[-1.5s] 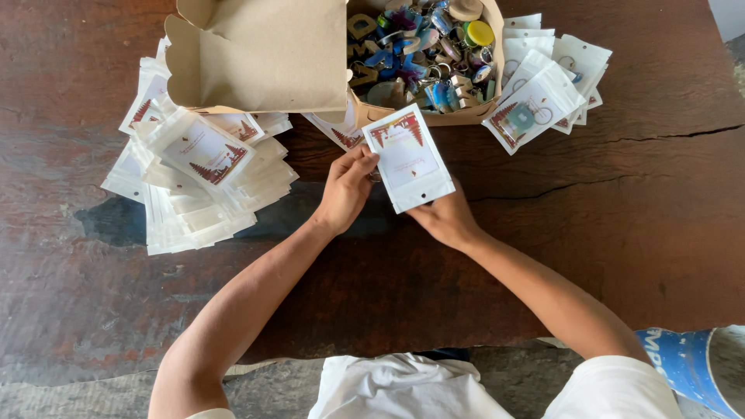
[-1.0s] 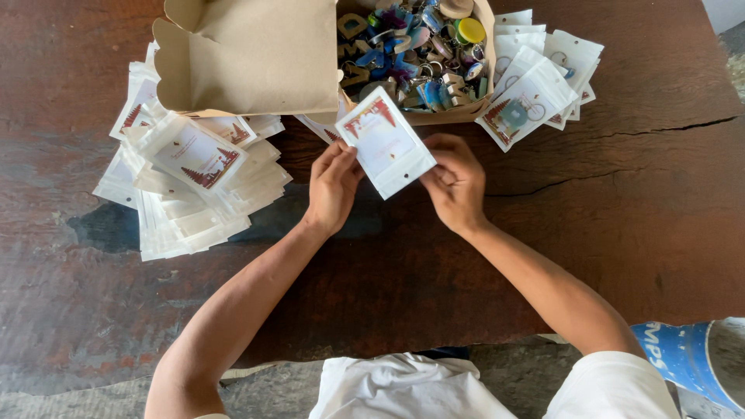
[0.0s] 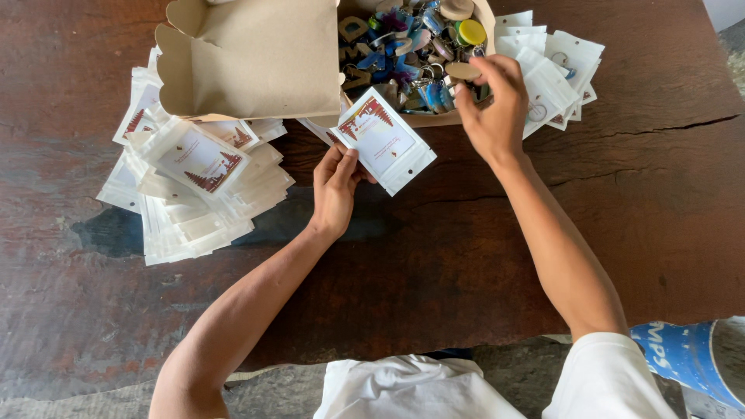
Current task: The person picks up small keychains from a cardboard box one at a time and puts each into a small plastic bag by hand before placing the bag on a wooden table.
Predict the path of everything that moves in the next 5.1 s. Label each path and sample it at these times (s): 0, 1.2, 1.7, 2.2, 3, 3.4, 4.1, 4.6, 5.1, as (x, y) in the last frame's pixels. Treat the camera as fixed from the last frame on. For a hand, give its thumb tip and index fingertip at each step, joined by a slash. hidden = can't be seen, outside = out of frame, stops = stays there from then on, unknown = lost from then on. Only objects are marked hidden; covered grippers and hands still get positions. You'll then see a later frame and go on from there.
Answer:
white printed plastic bag: (383, 141) (381, 137) (403, 147) (393, 196) (383, 186) (383, 185) stops
blue letter keychain: hidden (482, 180) (448, 199) (441, 219) (442, 188) (441, 180) (429, 189) stops
left hand: (351, 151)/(355, 167) (348, 148)/(359, 163) (396, 201)/(376, 222) (424, 230)/(415, 166) (419, 214)/(407, 160) (419, 216)/(407, 157) (420, 217)/(407, 159) (417, 212)/(401, 153) (416, 212)/(400, 152)
right hand: (457, 84)/(469, 62) (476, 142)/(466, 142) (426, 160)/(431, 179) (402, 196)/(423, 214) (428, 204)/(429, 178) (434, 192)/(433, 161) (433, 184)/(421, 166) (432, 179)/(433, 166) (434, 180)/(436, 166)

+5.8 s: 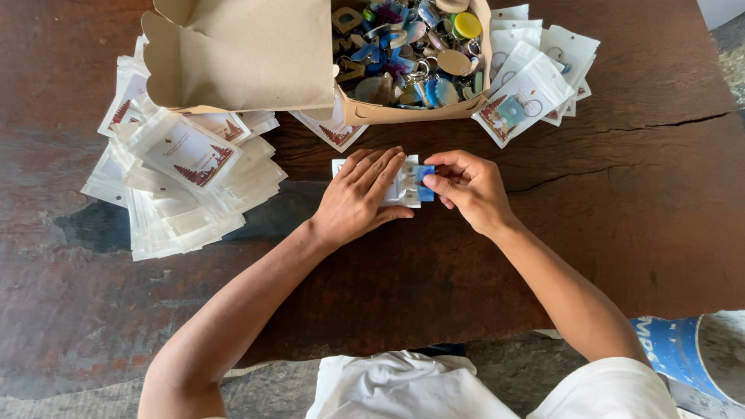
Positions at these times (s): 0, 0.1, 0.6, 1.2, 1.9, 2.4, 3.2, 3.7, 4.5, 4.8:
white printed plastic bag: (378, 182) (377, 183) (379, 189) (379, 187) (381, 191) (384, 194) (406, 193) (401, 176) (411, 193) (400, 166)
blue letter keychain: (421, 183) (418, 186) (422, 191) (414, 188) (410, 195) (403, 203) (401, 191) (398, 177) (400, 191) (391, 172)
left hand: (416, 215)/(403, 154) (415, 217)/(403, 157) (416, 221)/(408, 165) (418, 220)/(410, 162) (416, 225)/(408, 165) (423, 226)/(417, 175) (400, 200)/(396, 167) (397, 181)/(385, 159) (402, 201)/(399, 167) (400, 174)/(386, 163)
right hand: (428, 178)/(428, 162) (424, 182)/(425, 166) (429, 186)/(426, 169) (419, 188)/(425, 175) (422, 193)/(426, 179) (407, 198)/(416, 173) (408, 197)/(414, 183) (444, 174)/(438, 168) (418, 198)/(424, 196) (434, 169)/(426, 168)

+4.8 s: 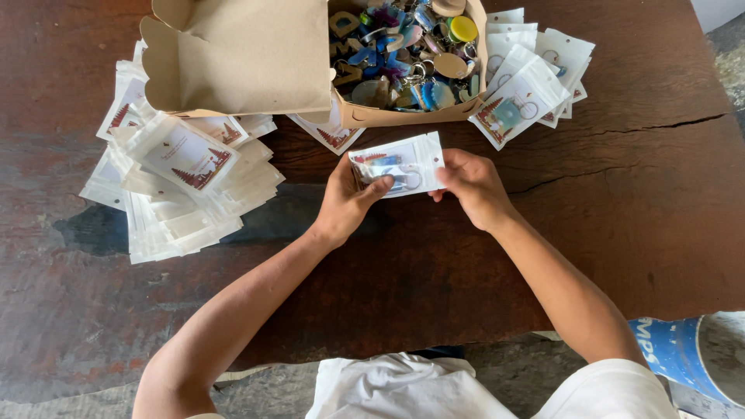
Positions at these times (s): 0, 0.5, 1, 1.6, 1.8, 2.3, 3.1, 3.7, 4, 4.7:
white printed plastic bag: (397, 166) (401, 216) (403, 211) (494, 124) (622, 80) (557, 71) stops
blue letter keychain: (388, 172) (400, 226) (403, 220) (494, 129) (607, 90) (555, 86) hidden hidden hidden hidden
round pink keychain: hidden hidden hidden hidden hidden hidden (448, 34) (471, 80) (408, 186) hidden
white printed plastic bag: (184, 151) (184, 151) (184, 151) (184, 151) (184, 151) (184, 151) (184, 151) (184, 151) (184, 151) (170, 157)
left hand: (397, 174)/(383, 164) (409, 193)/(403, 197) (393, 182)/(398, 190) (386, 169)/(400, 174) (395, 170)/(407, 180) (397, 174)/(408, 184) (401, 185)/(411, 192) (397, 186)/(407, 181) (405, 198)/(401, 154) (404, 229)/(406, 219)
right hand: (431, 169)/(423, 168) (406, 193)/(412, 203) (412, 185)/(421, 199) (489, 126)/(496, 120) (622, 84)/(633, 76) (579, 42)/(591, 40) (456, 24)/(448, 15) (487, 74)/(483, 64) (420, 185)/(419, 181) (228, 158)/(192, 145)

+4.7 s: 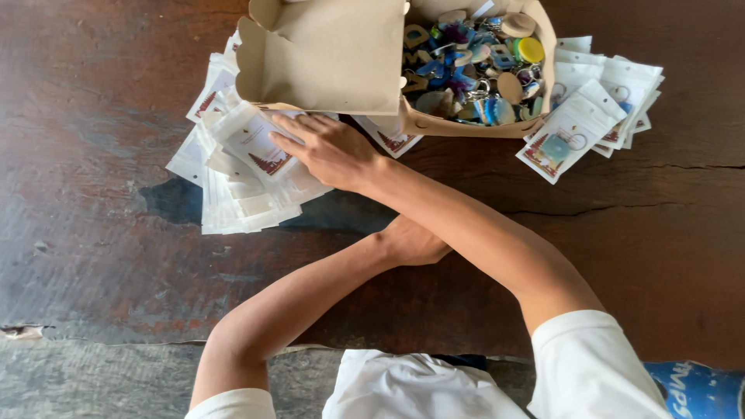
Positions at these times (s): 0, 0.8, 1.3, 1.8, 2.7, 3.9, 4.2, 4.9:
round pink keychain: hidden hidden hidden hidden (414, 171) (431, 200) (448, 213) (457, 220)
white printed plastic bag: (256, 142) (275, 141) (258, 149) (429, 180) (480, 151) (445, 159) (441, 177) (450, 179)
left hand: (453, 235)/(455, 226) (455, 230)/(455, 218) (454, 212)/(458, 203) (435, 180)/(449, 178) (443, 163)/(441, 169) (451, 192)/(443, 190) (466, 209)/(465, 200) (452, 202)/(469, 162)
right hand: (301, 148)/(274, 134) (356, 166)/(337, 152) (304, 150)/(283, 144) (437, 163)/(437, 155) (457, 197)/(458, 193) (454, 194)/(460, 196) (464, 184)/(458, 180) (464, 172)/(464, 186)

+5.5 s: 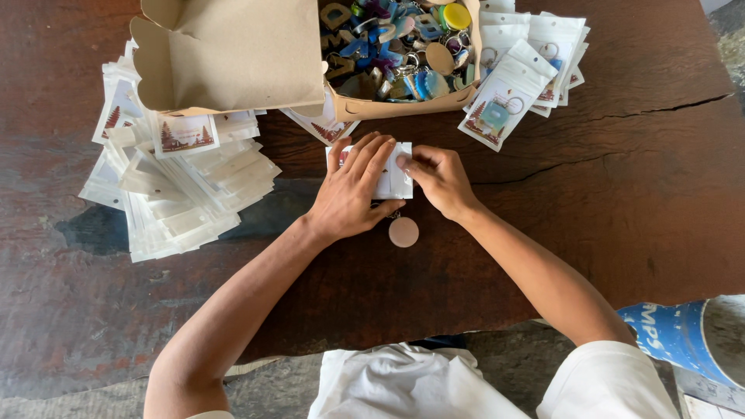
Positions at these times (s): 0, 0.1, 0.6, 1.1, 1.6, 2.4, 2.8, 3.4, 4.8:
round pink keychain: (403, 232) (403, 232) (403, 232) (408, 201) (412, 202) (410, 167) (397, 178) (389, 186) (386, 162)
white printed plastic bag: (371, 170) (371, 171) (351, 150) (354, 155) (355, 156) (366, 171) (371, 177) (396, 185) (383, 157)
left hand: (404, 202)/(394, 139) (401, 203)/(392, 141) (392, 178)/(363, 125) (395, 184)/(371, 134) (396, 187)/(373, 136) (403, 204)/(393, 151) (405, 208)/(398, 159) (411, 213)/(391, 145) (379, 162)/(361, 145)
right hand: (395, 157)/(398, 171) (396, 160)/(400, 173) (408, 241)/(390, 195) (421, 177)/(414, 179) (408, 219)/(419, 190) (412, 168)/(418, 152) (408, 177)/(410, 158) (402, 184)/(412, 189) (429, 157)/(429, 154)

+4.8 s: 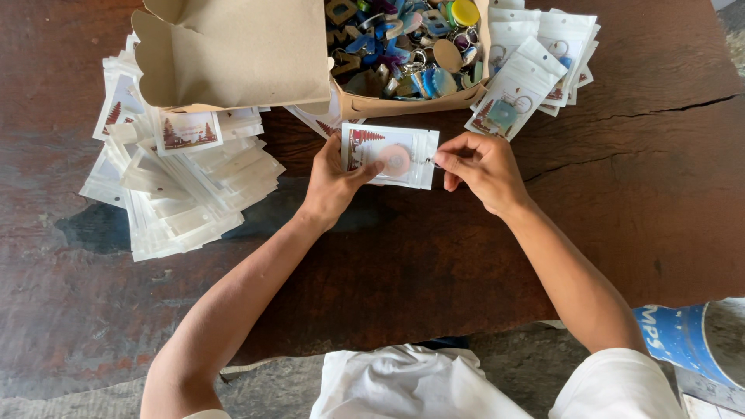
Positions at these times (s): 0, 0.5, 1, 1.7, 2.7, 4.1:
round pink keychain: (393, 161) (401, 173) (399, 175) (406, 179) (406, 181) (392, 163)
white printed plastic bag: (390, 156) (401, 168) (417, 177) (422, 177) (418, 177) (407, 154)
left hand: (387, 161)/(367, 143) (394, 175)/(379, 149) (396, 191)/(396, 153) (395, 197)/(398, 151) (391, 193)/(398, 158) (389, 176)/(385, 150)
right hand: (437, 156)/(437, 153) (416, 180)/(418, 167) (426, 170)/(435, 184) (422, 170)/(431, 176) (424, 179)/(433, 183) (425, 157)/(423, 166)

